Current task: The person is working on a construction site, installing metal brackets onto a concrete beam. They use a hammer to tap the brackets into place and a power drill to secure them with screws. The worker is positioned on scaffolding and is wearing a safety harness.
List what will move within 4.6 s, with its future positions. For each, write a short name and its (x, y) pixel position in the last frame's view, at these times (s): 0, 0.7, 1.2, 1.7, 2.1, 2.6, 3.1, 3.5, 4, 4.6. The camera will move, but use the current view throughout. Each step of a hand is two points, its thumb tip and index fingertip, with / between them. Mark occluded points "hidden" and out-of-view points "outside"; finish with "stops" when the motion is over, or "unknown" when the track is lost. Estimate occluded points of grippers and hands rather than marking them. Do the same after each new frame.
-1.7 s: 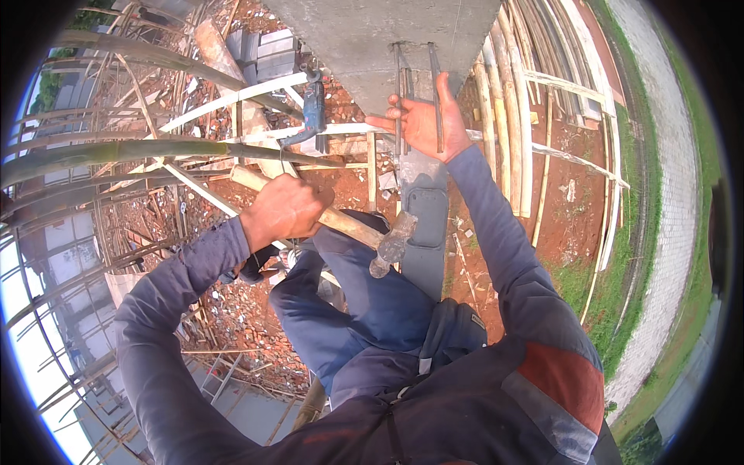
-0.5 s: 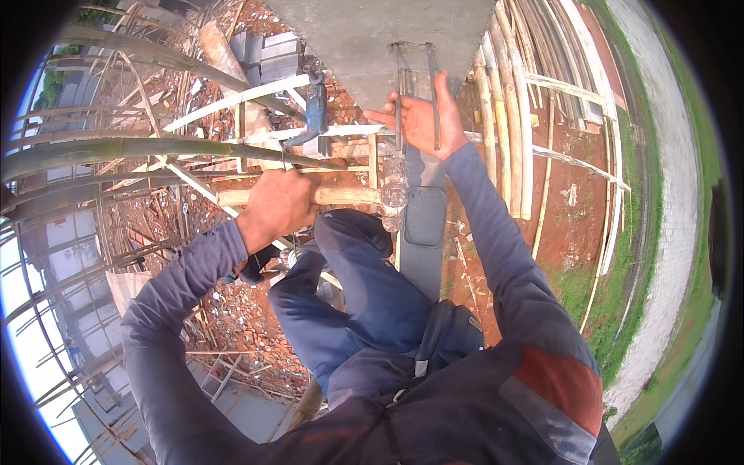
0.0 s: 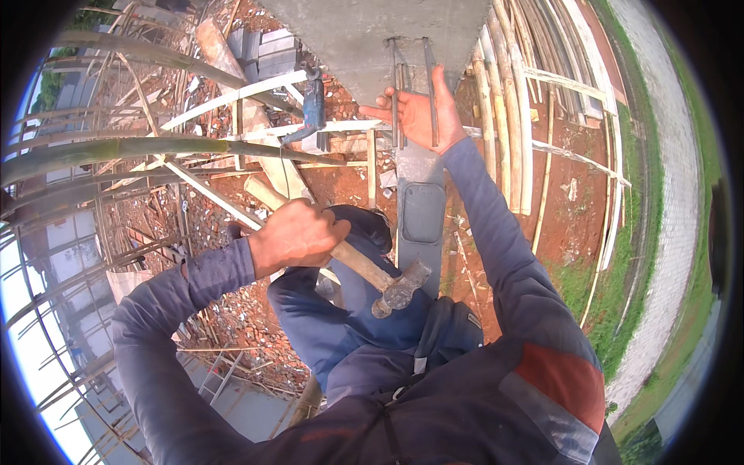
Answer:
wooden-handled hammer: (352, 258) (347, 253) (331, 185) (346, 245) (346, 247) (324, 180) (354, 261) (354, 261) (321, 172) (341, 159)
left hand: (322, 227)/(320, 214) (313, 222)/(314, 209) (309, 192)/(304, 182) (315, 225)/(318, 210) (313, 220)/(314, 207) (302, 190)/(300, 175) (325, 238)/(323, 229) (325, 226)/(323, 214) (309, 200)/(304, 190) (299, 154)/(294, 144)

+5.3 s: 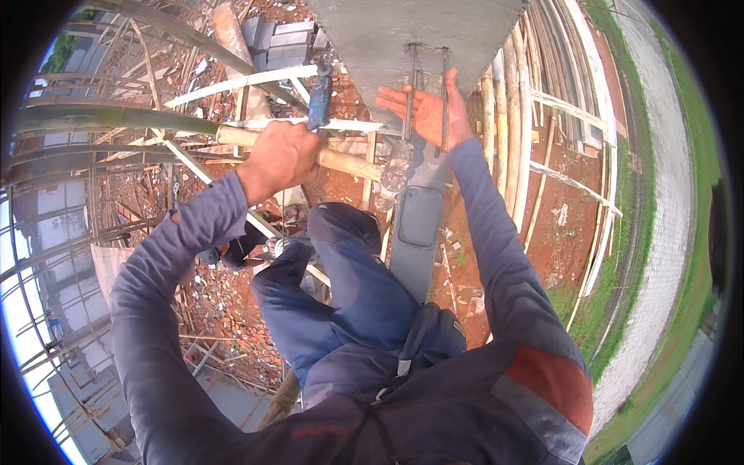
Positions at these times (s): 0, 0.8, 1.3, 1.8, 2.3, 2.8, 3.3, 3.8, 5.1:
wooden-handled hammer: (331, 158) (281, 228) (300, 286) (376, 209) (369, 215) (368, 171) (353, 194) (292, 233) (333, 284)
rectangular steel rebar stirrup: (418, 217) (418, 217) (418, 217) (418, 217) (418, 217) (418, 217) (418, 217) (420, 217) (425, 138)
left hand: (312, 194)/(312, 183) (281, 251)/(277, 248) (309, 302)/(306, 300) (356, 211)/(353, 199) (343, 193)/(348, 179) (348, 174)/(349, 161) (323, 190)/(329, 173) (301, 254)/(297, 256) (335, 302)/(331, 298)
right hand: (459, 72)/(401, 91) (434, 93)/(405, 87) (452, 81)/(440, 90) (453, 71)/(421, 88) (443, 76)/(418, 87) (436, 77)/(418, 83) (438, 75)/(419, 80) (428, 242)/(427, 222) (445, 120)/(444, 112)

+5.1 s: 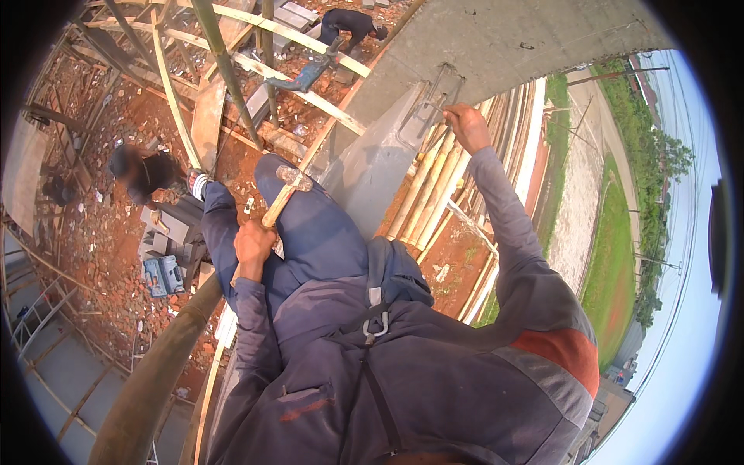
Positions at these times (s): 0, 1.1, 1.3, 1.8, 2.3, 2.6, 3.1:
wooden-handled hammer: (276, 209) (275, 212) (276, 212) (278, 209) (275, 203) (242, 191) (231, 218)
left hand: (271, 227)/(264, 225) (270, 230)/(264, 226) (270, 229)/(265, 226) (270, 227)/(264, 225) (272, 225)/(264, 222) (256, 187)/(252, 200) (233, 201)/(231, 217)
right hand: (445, 113)/(445, 109) (446, 117)/(445, 114) (447, 118)/(447, 114) (459, 116)/(456, 117) (443, 144)/(439, 143) (382, 191)/(376, 188) (443, 120)/(444, 108)

